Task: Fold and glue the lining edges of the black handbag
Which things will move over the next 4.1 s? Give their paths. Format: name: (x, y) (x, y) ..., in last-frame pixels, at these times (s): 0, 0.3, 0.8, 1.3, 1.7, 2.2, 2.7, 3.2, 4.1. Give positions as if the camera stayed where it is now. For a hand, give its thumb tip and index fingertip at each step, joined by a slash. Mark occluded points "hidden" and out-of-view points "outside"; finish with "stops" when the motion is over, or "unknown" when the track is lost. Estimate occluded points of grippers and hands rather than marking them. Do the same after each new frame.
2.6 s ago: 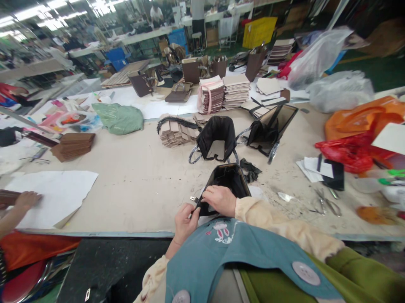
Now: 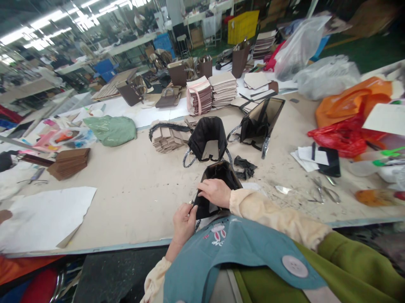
black handbag: (217, 190) (217, 189) (215, 191) (216, 193) (215, 193) (215, 193) (215, 193) (212, 194) (208, 194)
left hand: (195, 207)/(195, 213) (196, 208)/(196, 211) (192, 200)/(192, 206) (191, 197)/(191, 203) (191, 197)/(190, 204) (191, 198)/(191, 205) (191, 198)/(191, 205) (190, 197)/(189, 201) (187, 189)/(187, 192)
right hand: (199, 194)/(199, 190) (199, 194)/(201, 192) (203, 192)/(199, 185) (208, 186)/(210, 186) (202, 181)/(204, 181) (201, 180)/(204, 180) (200, 179)/(203, 178) (198, 178)/(197, 176) (192, 177)/(193, 176)

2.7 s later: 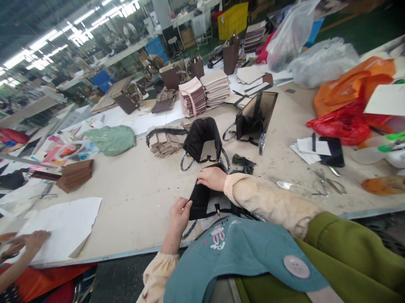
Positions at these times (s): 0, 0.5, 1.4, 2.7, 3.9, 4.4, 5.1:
left hand: (190, 202)/(190, 209) (188, 201)/(188, 205) (186, 193)/(187, 196) (189, 187)/(190, 192) (191, 182)/(193, 186) (192, 179)/(193, 186) (194, 180)/(195, 185)
right hand: (198, 182)/(201, 180) (195, 182)/(195, 179) (189, 181)/(191, 180) (193, 177)/(195, 175) (195, 175)/(197, 174) (195, 175)/(196, 173) (193, 176)/(196, 177)

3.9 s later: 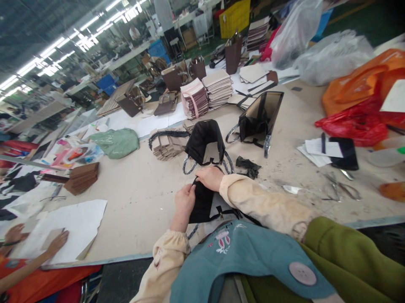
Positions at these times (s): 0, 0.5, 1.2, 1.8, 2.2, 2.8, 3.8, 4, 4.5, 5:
left hand: (193, 186)/(195, 191) (195, 184)/(196, 190) (196, 185)/(198, 189) (197, 184)/(198, 191) (199, 184)/(198, 192) (199, 184)/(199, 192) (199, 185)/(199, 191) (201, 185)/(200, 191) (203, 177)/(201, 183) (204, 177)/(201, 182)
right hand: (197, 179)/(199, 178) (198, 180)/(198, 178) (196, 180)/(199, 182) (200, 168)/(202, 172) (240, 149)/(239, 150) (206, 182)/(209, 179) (204, 175)/(208, 175) (204, 175)/(208, 175) (207, 174)/(209, 174) (236, 199)/(235, 172)

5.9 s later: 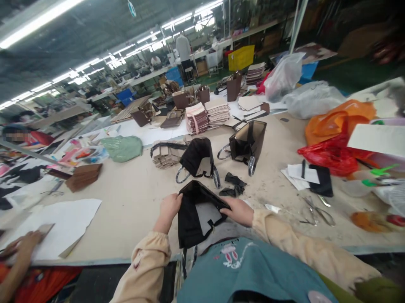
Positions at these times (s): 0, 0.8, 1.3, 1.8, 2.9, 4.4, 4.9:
black handbag: (200, 215) (200, 215) (194, 211) (200, 207) (206, 214) stops
left hand: (183, 194)/(180, 203) (184, 223)/(183, 238) (185, 219)/(189, 233) (207, 208)/(215, 214) (199, 202)/(200, 206) stops
right hand: (223, 212)/(217, 199) (216, 206)/(213, 199) (206, 199)/(203, 196) (204, 196)/(202, 194) (212, 205)/(208, 197) (204, 201)/(209, 201) (204, 200)/(206, 202)

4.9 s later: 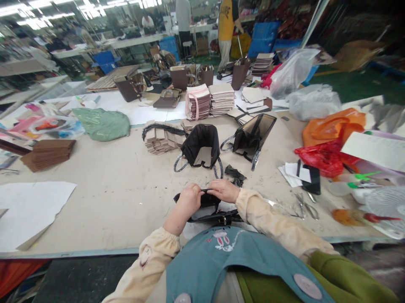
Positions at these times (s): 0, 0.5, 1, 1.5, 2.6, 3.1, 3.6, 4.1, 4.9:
left hand: (201, 192)/(201, 195) (201, 190)/(200, 194) (197, 193)/(194, 197) (194, 189)/(193, 193) (194, 191)/(193, 194) (188, 189)/(187, 193) (188, 188)/(187, 193) (188, 190)/(187, 194) (191, 189)/(190, 193)
right hand: (208, 192)/(208, 193) (209, 191)/(207, 190) (206, 189)/(207, 190) (205, 188)/(208, 190) (200, 187)/(204, 189) (201, 186)/(206, 188) (200, 188)/(206, 189) (194, 189)/(199, 190) (208, 192)/(214, 192)

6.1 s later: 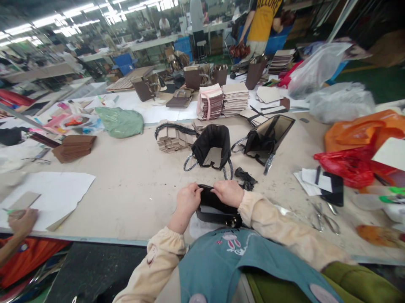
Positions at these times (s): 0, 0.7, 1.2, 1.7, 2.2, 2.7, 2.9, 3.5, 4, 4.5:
black handbag: (218, 207) (217, 207) (215, 208) (219, 208) (219, 209) (219, 207) (218, 207) (208, 198) (204, 199) (208, 214)
left hand: (200, 189)/(200, 191) (201, 187)/(199, 191) (200, 188)/(200, 191) (204, 186)/(202, 189) (204, 186)/(203, 190) (204, 198)/(199, 188) (205, 203)/(193, 186) (194, 185)/(186, 169) (180, 194)/(178, 177) (186, 207)/(183, 187)
right hand: (212, 190)/(217, 191) (211, 191)/(218, 192) (204, 188)/(209, 189) (216, 191)/(223, 193) (221, 195)/(230, 198) (206, 190)/(213, 191) (207, 189)/(213, 190) (207, 180)/(212, 182) (203, 181)/(208, 182) unknown

